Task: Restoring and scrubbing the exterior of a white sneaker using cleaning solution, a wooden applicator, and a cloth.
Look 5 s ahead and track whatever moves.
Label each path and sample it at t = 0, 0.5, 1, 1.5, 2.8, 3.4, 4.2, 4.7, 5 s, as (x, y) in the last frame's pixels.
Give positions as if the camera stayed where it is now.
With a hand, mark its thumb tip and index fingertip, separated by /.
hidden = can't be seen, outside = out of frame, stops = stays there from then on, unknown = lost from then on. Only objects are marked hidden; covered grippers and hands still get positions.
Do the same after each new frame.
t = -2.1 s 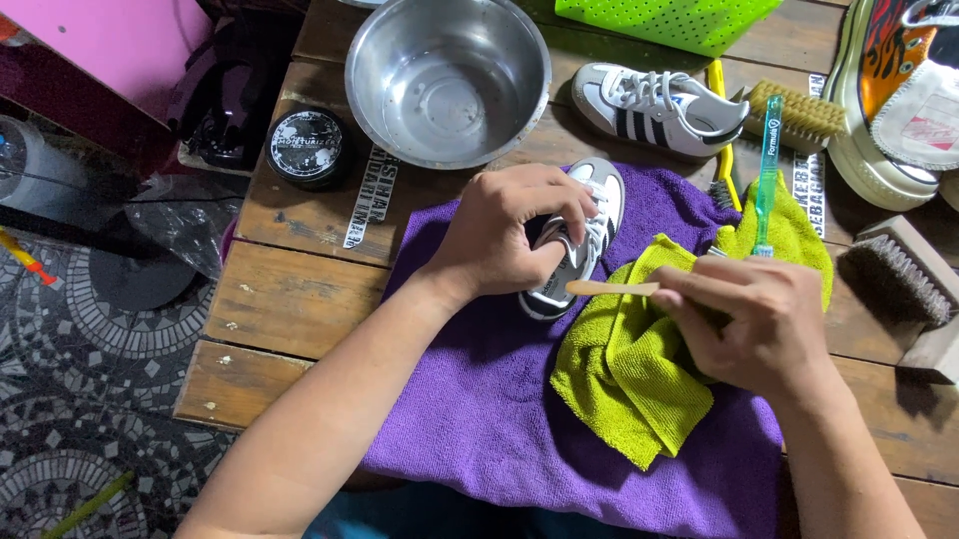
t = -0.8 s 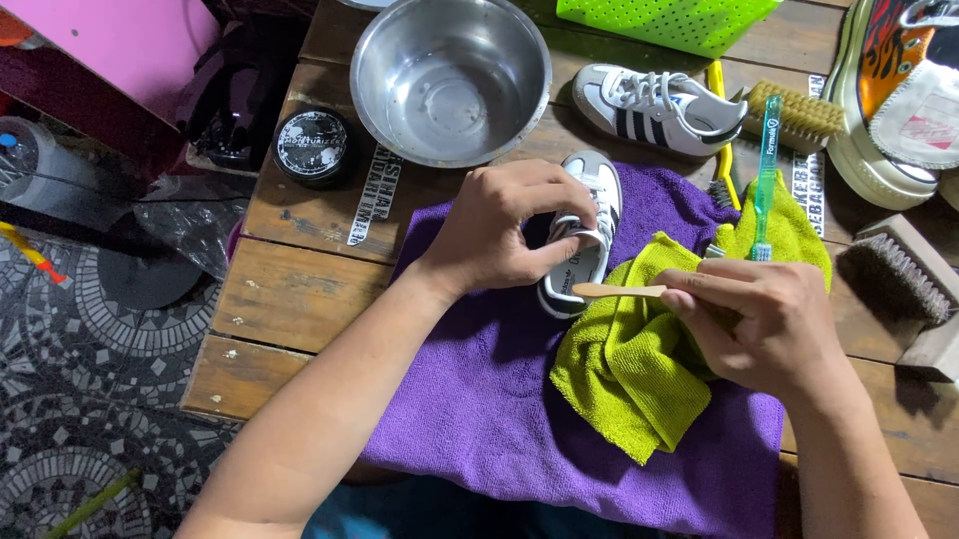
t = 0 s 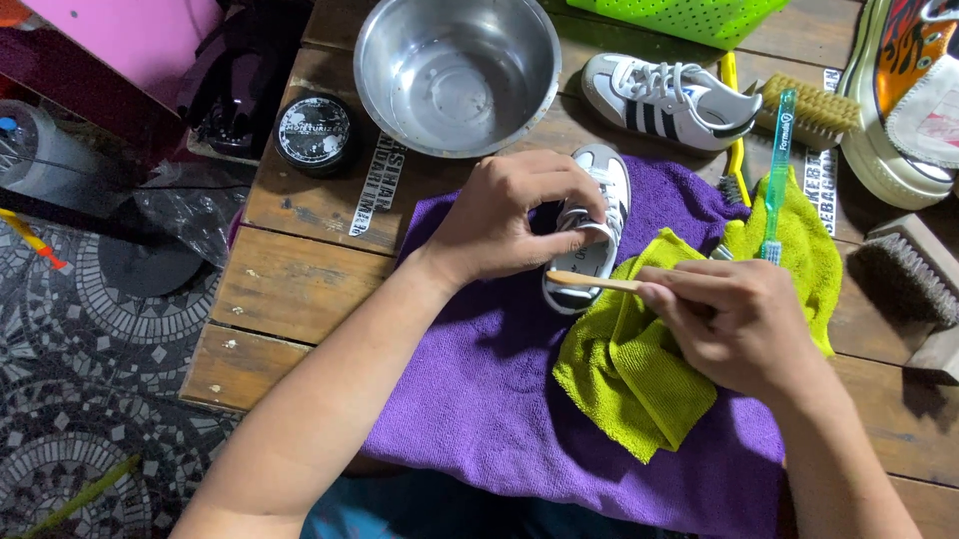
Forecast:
wooden toothbrush: (629, 286) (635, 292) (631, 290) (647, 294) (653, 290) (651, 284) (626, 258) (616, 273) (623, 263)
right hand: (650, 292)/(638, 282) (649, 293)/(649, 291) (645, 292)/(641, 292) (651, 297)/(650, 291) (655, 291)/(649, 283) (653, 285)/(655, 280) (629, 262)/(634, 265) (627, 267)/(629, 271) (629, 258)/(638, 264)

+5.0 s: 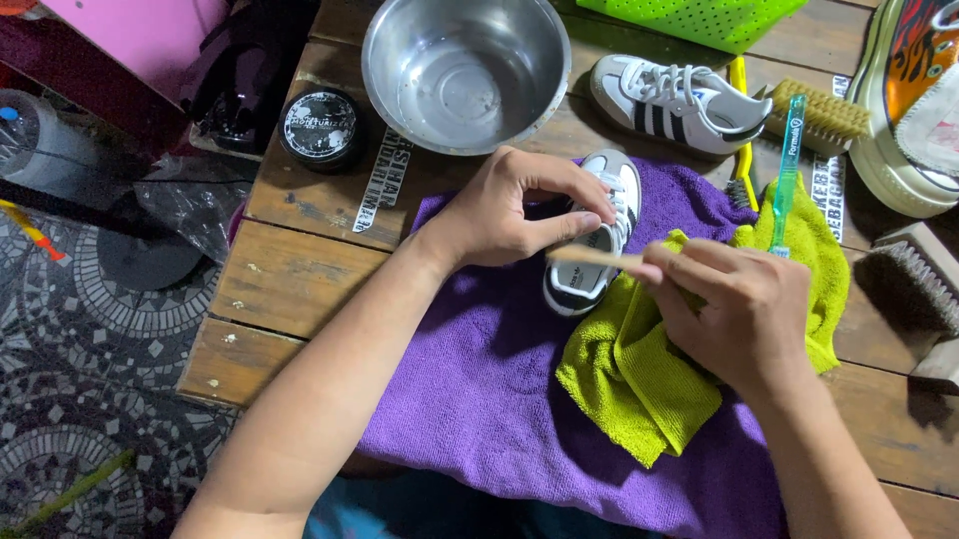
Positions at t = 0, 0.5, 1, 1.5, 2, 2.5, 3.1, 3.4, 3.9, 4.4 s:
wooden toothbrush: (629, 264) (636, 256) (634, 259) (632, 278) (645, 275) (641, 259) (677, 284) (671, 286) (674, 291) (680, 286)
left hand: (600, 221)/(612, 218) (598, 215)/(610, 218) (603, 213)/(610, 219) (606, 220)/(606, 221) (608, 216)/(604, 219) (609, 220)/(606, 218) (608, 223)/(607, 222) (617, 250)/(604, 230) (620, 242)/(604, 231) (614, 240)/(595, 233)
right hand: (636, 258)/(644, 265) (636, 258)/(642, 265) (629, 255)/(642, 269) (642, 287)/(639, 273) (680, 280)/(652, 264) (663, 261)/(651, 268) (688, 276)/(693, 283) (675, 276)/(694, 280) (674, 289)/(692, 287) (675, 286)/(695, 281)

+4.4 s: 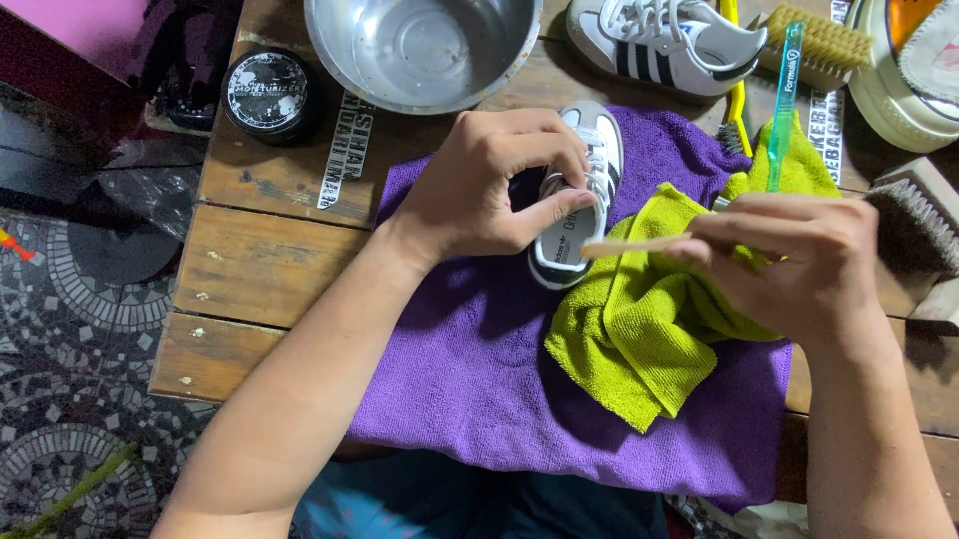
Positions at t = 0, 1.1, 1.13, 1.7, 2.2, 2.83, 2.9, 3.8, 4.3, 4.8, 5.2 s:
wooden toothbrush: (670, 244) (644, 255) (637, 253) (621, 252) (647, 258) (626, 259) (646, 260) (640, 260) (654, 251) (682, 221) (662, 239)
left hand: (596, 200)/(575, 194) (572, 201)/(573, 174) (566, 198)/(571, 174) (604, 216)/(582, 189) (601, 218)/(583, 191) (606, 220)/(583, 194) (607, 219)/(584, 193) (611, 218)/(582, 193) (602, 224)/(573, 191) (605, 220)/(576, 196) (605, 216)/(575, 196)
right hand: (664, 245)/(685, 238) (644, 254)/(653, 254) (639, 252)/(649, 254) (629, 253)/(637, 255) (643, 257)/(656, 258) (625, 266)/(636, 261) (643, 269)/(654, 260) (639, 265)/(650, 261) (650, 252)/(665, 243) (670, 221)/(692, 224) (656, 246)/(669, 245)

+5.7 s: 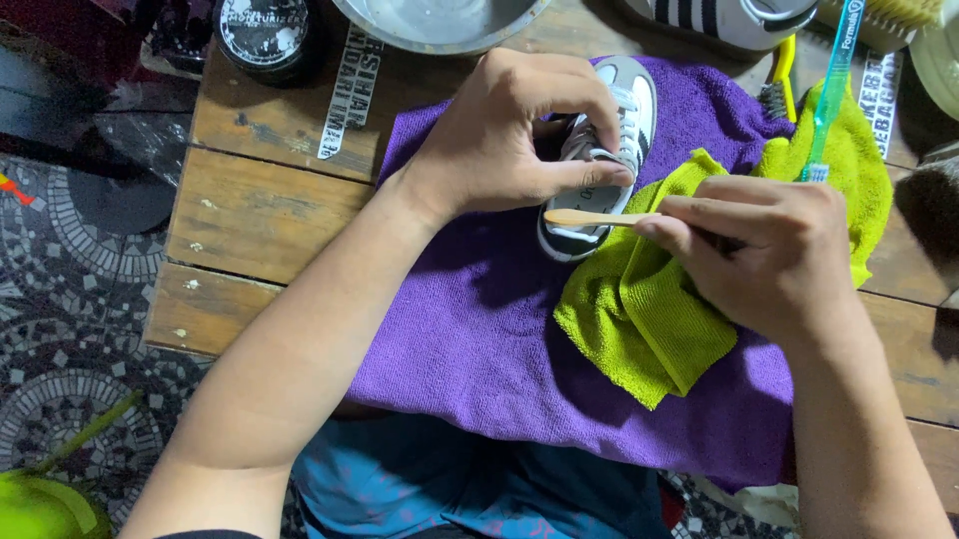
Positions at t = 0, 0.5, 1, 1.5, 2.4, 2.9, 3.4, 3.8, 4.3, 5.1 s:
small white sneaker with black stripes: (601, 159) (598, 163) (605, 164) (609, 175) (616, 174) (640, 171) (647, 178) (613, 146) (586, 130) (587, 121)
wooden toothbrush: (638, 220) (641, 210) (641, 223) (677, 230) (667, 220) (783, 171) (818, 152) (754, 190) (657, 223) (643, 234)
left hand: (642, 181)/(608, 157) (646, 181)/(610, 160) (628, 175)/(618, 159) (625, 179)/(623, 164) (606, 155)/(632, 133) (654, 149)/(555, 159) (648, 170)/(638, 137) (637, 112)/(656, 92) (644, 90)/(618, 116) (654, 82)/(587, 118)
right hand: (646, 221)/(656, 225) (640, 209)/(660, 215) (643, 214)/(655, 212) (672, 233)/(682, 228) (662, 218)/(693, 224) (778, 161)/(778, 191) (827, 140)/(831, 148) (765, 188)/(770, 184) (653, 232)/(683, 224) (650, 233)/(675, 237)

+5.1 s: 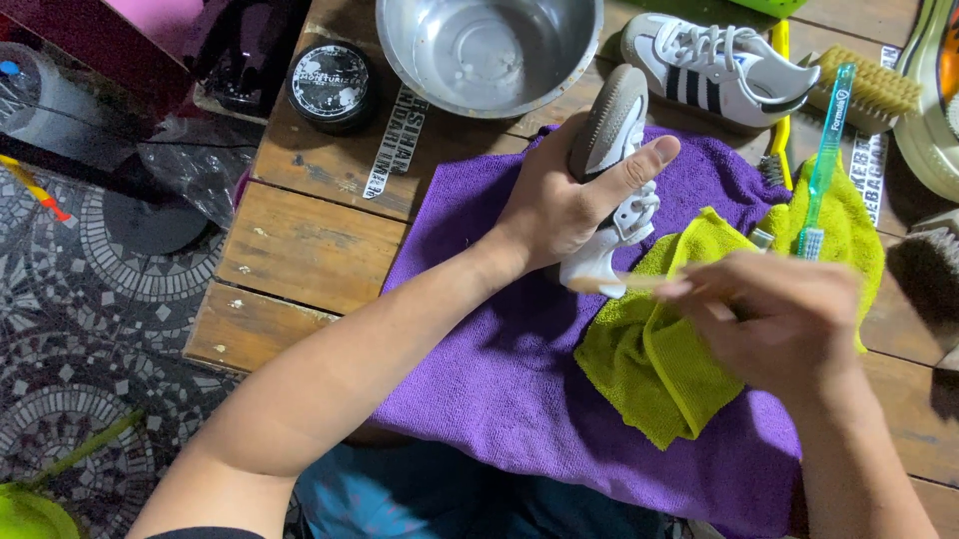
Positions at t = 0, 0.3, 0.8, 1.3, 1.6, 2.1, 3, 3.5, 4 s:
wooden toothbrush: (656, 283) (657, 281) (664, 278) (684, 258) (667, 265) (678, 253) (702, 262) (682, 258) (692, 276)
left hand: (671, 155)/(611, 179) (673, 156)/(618, 177) (677, 156)/(614, 177) (673, 151)/(625, 165) (673, 149)/(618, 166) (670, 144)/(614, 171) (625, 114)/(653, 132) (633, 129)/(646, 140) (664, 139)/(619, 199)
right hand: (663, 283)/(686, 287) (671, 272)/(696, 284) (665, 279)/(693, 287) (677, 268)/(705, 281) (670, 266)/(695, 282) (681, 260)/(709, 275) (706, 265)/(731, 267) (675, 257)/(705, 267) (696, 283)/(715, 277)

